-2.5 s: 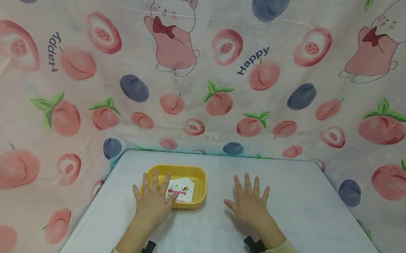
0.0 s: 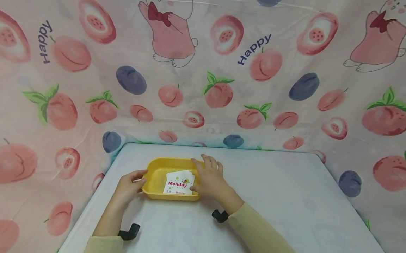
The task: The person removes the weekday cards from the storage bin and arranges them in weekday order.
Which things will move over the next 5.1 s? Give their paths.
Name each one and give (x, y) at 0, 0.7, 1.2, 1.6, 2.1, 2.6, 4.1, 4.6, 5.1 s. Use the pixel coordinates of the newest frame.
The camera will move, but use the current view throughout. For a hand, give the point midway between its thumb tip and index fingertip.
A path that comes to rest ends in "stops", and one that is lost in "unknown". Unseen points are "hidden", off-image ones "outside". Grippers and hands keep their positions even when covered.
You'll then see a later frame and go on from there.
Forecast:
right hand: (192, 173) (181, 176) (179, 179) (179, 182) (179, 183) (180, 182) (180, 174) (181, 172) (184, 170)

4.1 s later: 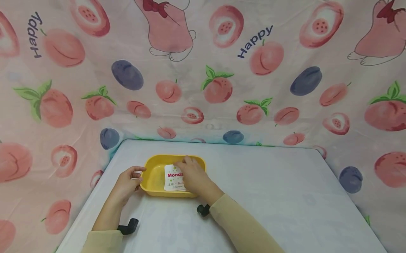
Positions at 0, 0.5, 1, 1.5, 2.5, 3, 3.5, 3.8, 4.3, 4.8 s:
white Monday card: (177, 177) (177, 177) (179, 175) (185, 171) (201, 165) (213, 167) (221, 168) stops
right hand: (179, 171) (180, 169) (183, 167) (188, 164) (207, 157) (218, 159) (225, 160) (225, 162) stops

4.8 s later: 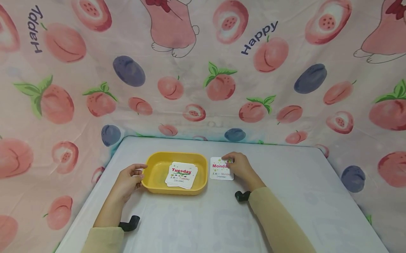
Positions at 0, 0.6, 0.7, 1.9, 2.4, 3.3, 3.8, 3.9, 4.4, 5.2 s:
right hand: (226, 161) (225, 162) (225, 163) (221, 159) (216, 155) (202, 154) (189, 162) (187, 164) (180, 167) (179, 170)

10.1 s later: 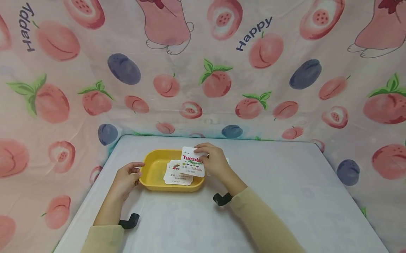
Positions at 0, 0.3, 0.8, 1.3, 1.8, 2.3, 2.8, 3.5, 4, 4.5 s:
white Tuesday card: (193, 162) (199, 161) (212, 162) (225, 163) (239, 162) (245, 166) stops
right hand: (198, 155) (205, 154) (218, 154) (230, 156) (243, 154) (248, 159) (246, 162) stops

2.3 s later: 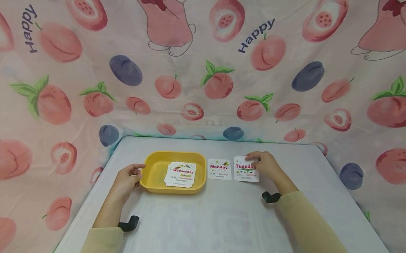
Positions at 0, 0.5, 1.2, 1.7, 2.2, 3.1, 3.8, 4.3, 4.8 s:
right hand: (249, 161) (248, 164) (248, 165) (248, 164) (247, 164) (246, 162) (235, 157) (221, 156) (211, 153)

